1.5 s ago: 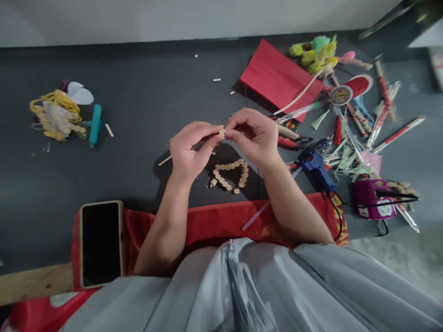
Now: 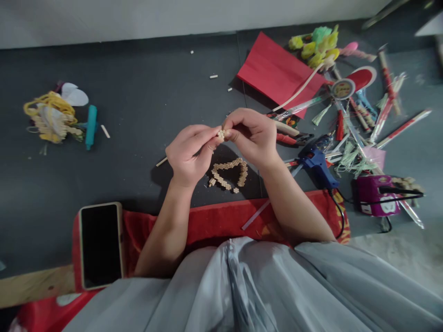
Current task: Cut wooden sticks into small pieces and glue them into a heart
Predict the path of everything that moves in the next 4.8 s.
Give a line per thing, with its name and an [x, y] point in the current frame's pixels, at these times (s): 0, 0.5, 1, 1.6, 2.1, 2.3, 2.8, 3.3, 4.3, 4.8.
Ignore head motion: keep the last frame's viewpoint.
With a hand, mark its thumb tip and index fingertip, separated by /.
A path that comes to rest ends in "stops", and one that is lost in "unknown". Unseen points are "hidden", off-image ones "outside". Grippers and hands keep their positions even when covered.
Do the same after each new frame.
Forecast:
left hand: [220, 141]/[225, 130] [222, 137]/[226, 130] [221, 135]/[220, 126] [219, 132]/[219, 122] [222, 135]/[214, 126] [224, 136]/[213, 125] [223, 138]/[223, 128] [223, 137]/[224, 127] [221, 133]/[219, 127] [231, 141]/[229, 134]
right hand: [218, 131]/[222, 137] [223, 130]/[223, 133] [222, 131]/[221, 131] [222, 129]/[220, 127] [221, 131]/[216, 127] [221, 133]/[217, 131] [222, 128]/[219, 128] [221, 129]/[219, 129] [302, 156]/[305, 152] [311, 165]/[319, 159]

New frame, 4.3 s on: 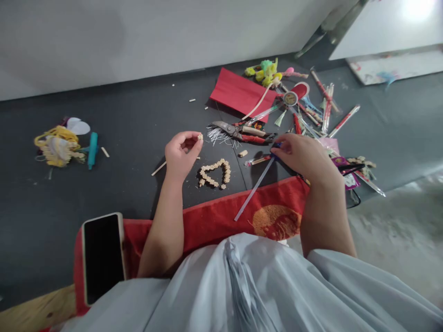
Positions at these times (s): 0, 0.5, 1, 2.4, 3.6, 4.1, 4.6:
small cluster of glued wooden pieces: [200, 136] [209, 141] [208, 140] [198, 135] stops
blue hot glue gun: [278, 148] [285, 150] [310, 142] [235, 131] stops
left hand: [202, 140]/[200, 136] [211, 145]/[209, 141] [212, 144]/[209, 140] [202, 139]/[198, 133] stops
right hand: [271, 151]/[273, 148] [283, 159]/[288, 153] [297, 151]/[295, 147] [240, 147]/[238, 163] stops

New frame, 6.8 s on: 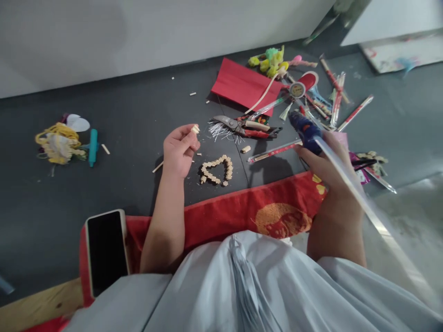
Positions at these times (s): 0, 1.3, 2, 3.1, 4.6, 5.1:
small cluster of glued wooden pieces: [195, 129] [174, 126] [176, 125] [183, 128] [194, 132] [195, 132]
short cut wooden stick piece: [192, 161] hidden hidden [197, 137] [196, 131] [197, 131]
left hand: [199, 133]/[195, 127] [177, 123]/[174, 124] [176, 119]/[175, 126] [182, 131]/[183, 126] [196, 142]/[192, 130] [200, 139]/[195, 131]

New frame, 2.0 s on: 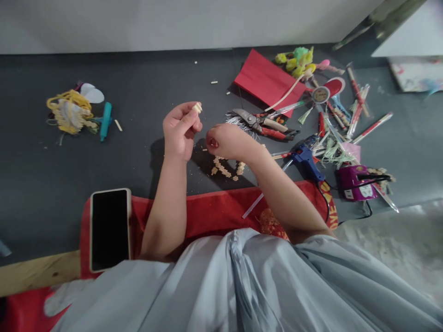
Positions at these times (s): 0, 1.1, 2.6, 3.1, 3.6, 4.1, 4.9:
small cluster of glued wooden pieces: [198, 108] [205, 112] [217, 117] stops
short cut wooden stick piece: hidden [218, 124] [223, 115] [224, 115] hidden hidden hidden
left hand: [199, 102]/[197, 109] [205, 114]/[205, 111] [218, 129]/[215, 115] [222, 126]/[218, 117] [222, 125]/[219, 117] [219, 121]/[222, 111] [217, 121]/[220, 115]
right hand: [211, 146]/[208, 147] [220, 127]/[218, 122] [218, 118]/[227, 111] [222, 118]/[231, 112] [225, 118]/[235, 117] [220, 118]/[220, 118] [219, 116]/[217, 120]

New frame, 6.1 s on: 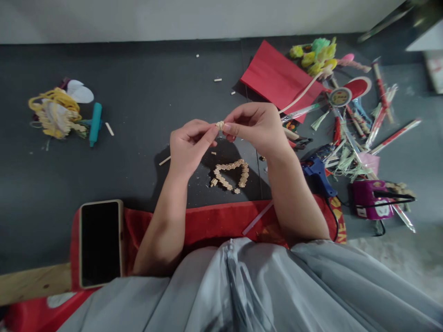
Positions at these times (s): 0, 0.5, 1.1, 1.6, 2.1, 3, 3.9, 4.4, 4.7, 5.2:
small cluster of glued wooden pieces: [220, 125] [218, 127] [219, 126] [219, 125] [216, 128] [222, 125] [227, 119] [231, 115] [228, 117] [221, 122]
left hand: [221, 129]/[221, 131] [220, 127]/[219, 136] [221, 126]/[221, 133] [217, 128]/[219, 127] [215, 125]/[214, 130] [203, 122]/[200, 109] [198, 114]/[200, 119] [169, 115]/[168, 110] [209, 123]/[208, 116] [221, 127]/[218, 124]
right hand: [214, 128]/[224, 128] [212, 130]/[223, 132] [214, 129]/[223, 130] [210, 129]/[222, 133] [208, 133]/[220, 132] [216, 135]/[215, 123] [222, 124]/[220, 119] [233, 114]/[223, 119] [232, 116]/[222, 122] [219, 125]/[214, 127]

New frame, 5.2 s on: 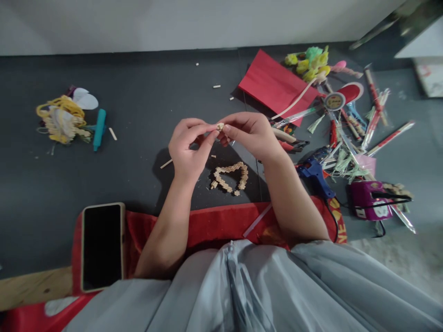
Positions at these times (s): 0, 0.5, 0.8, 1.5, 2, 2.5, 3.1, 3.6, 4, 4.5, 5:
small cluster of glued wooden pieces: [220, 126] [217, 128] [216, 129] [220, 126] [229, 122] [225, 124] [217, 126] [217, 124] [217, 127] [220, 130] [220, 131]
left hand: [220, 131]/[217, 129] [216, 129]/[214, 132] [215, 129]/[211, 134] [178, 118]/[187, 132] [202, 125]/[191, 121] [214, 130]/[213, 128] [216, 131]/[213, 135] [208, 125]/[207, 128] [213, 128]/[216, 126] [218, 132]/[220, 127] [221, 134]/[219, 131]
right hand: [218, 129]/[214, 132] [213, 131]/[212, 133] [212, 132]/[211, 133] [221, 126]/[215, 129] [232, 122]/[220, 129] [226, 128]/[216, 123] [216, 132]/[212, 126] [214, 129]/[214, 126] [216, 132]/[214, 128] stops

